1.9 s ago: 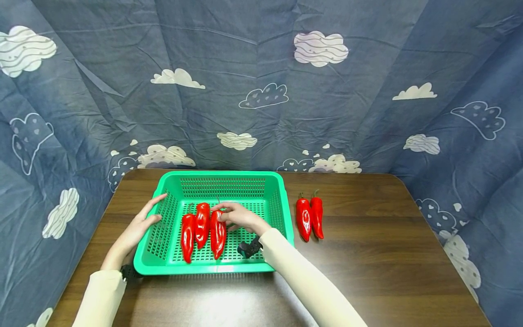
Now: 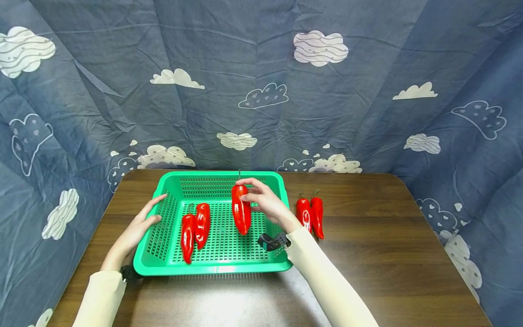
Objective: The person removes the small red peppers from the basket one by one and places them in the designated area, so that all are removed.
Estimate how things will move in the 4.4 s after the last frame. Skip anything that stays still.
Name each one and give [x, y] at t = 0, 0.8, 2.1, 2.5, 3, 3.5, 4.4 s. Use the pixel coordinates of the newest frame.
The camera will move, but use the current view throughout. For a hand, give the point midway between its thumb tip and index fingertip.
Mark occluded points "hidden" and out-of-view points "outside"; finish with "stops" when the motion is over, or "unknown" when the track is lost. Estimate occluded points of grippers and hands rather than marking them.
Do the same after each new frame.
red pepper: [241, 210] [257, 206] [288, 204] [296, 204] [306, 206] [318, 207] [334, 207]
right hand: [247, 190] [262, 186] [295, 184] [304, 184] [314, 187] [326, 187] [343, 188]

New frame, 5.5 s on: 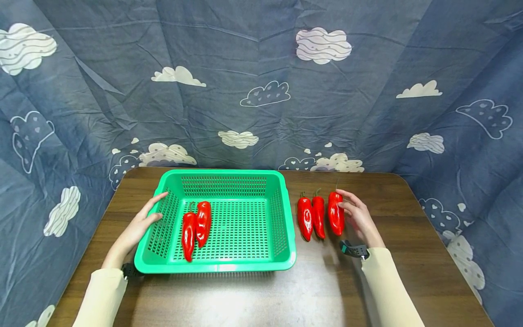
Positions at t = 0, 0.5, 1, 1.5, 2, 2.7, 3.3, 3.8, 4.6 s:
right hand: [343, 196] [341, 200] [338, 201] [339, 200] [347, 195] [335, 189] [315, 183] [298, 179] [272, 181]

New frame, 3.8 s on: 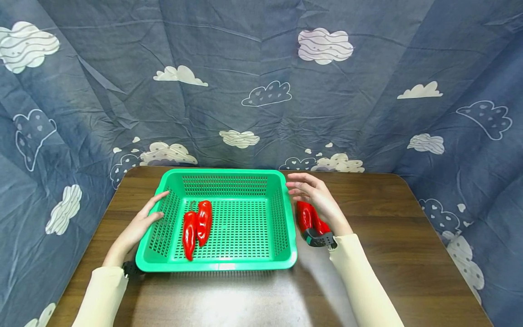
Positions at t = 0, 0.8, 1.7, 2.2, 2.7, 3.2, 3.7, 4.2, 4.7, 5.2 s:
right hand: [299, 179] [273, 180] [250, 186] [239, 190] [232, 194] [225, 200] [219, 205] [212, 208] stops

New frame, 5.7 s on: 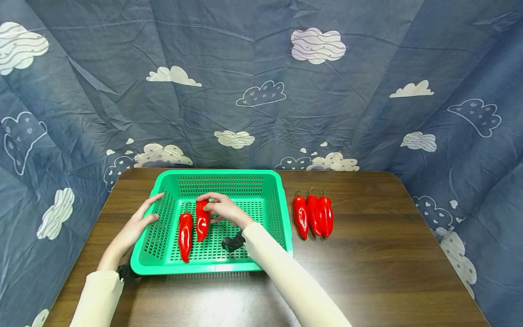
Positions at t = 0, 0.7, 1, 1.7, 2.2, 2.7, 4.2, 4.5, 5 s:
red pepper: [203, 220] [210, 216] [213, 214] [225, 209] [238, 205] [251, 202] [292, 200] [301, 200] [316, 200]
right hand: [209, 204] [213, 201] [216, 199] [228, 194] [243, 190] [257, 187] [300, 184] [309, 185] [323, 185]

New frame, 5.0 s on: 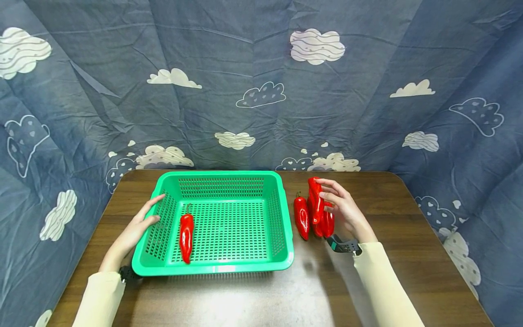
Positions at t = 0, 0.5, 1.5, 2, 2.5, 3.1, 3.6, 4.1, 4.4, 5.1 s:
red pepper: [316, 201] [328, 202] [342, 208] [344, 212] [341, 214] [337, 215] stops
right hand: [324, 186] [338, 189] [352, 194] [353, 198] [349, 200] [345, 202] [349, 201] [351, 196] [346, 192] [325, 187]

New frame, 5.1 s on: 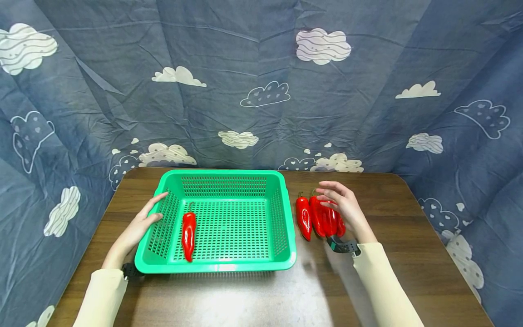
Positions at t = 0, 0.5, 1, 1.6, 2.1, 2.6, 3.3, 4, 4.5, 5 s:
right hand: [328, 187] [308, 184] [283, 183] [260, 188] [244, 194] [228, 201] [214, 206] [206, 212] [196, 218] [194, 220]

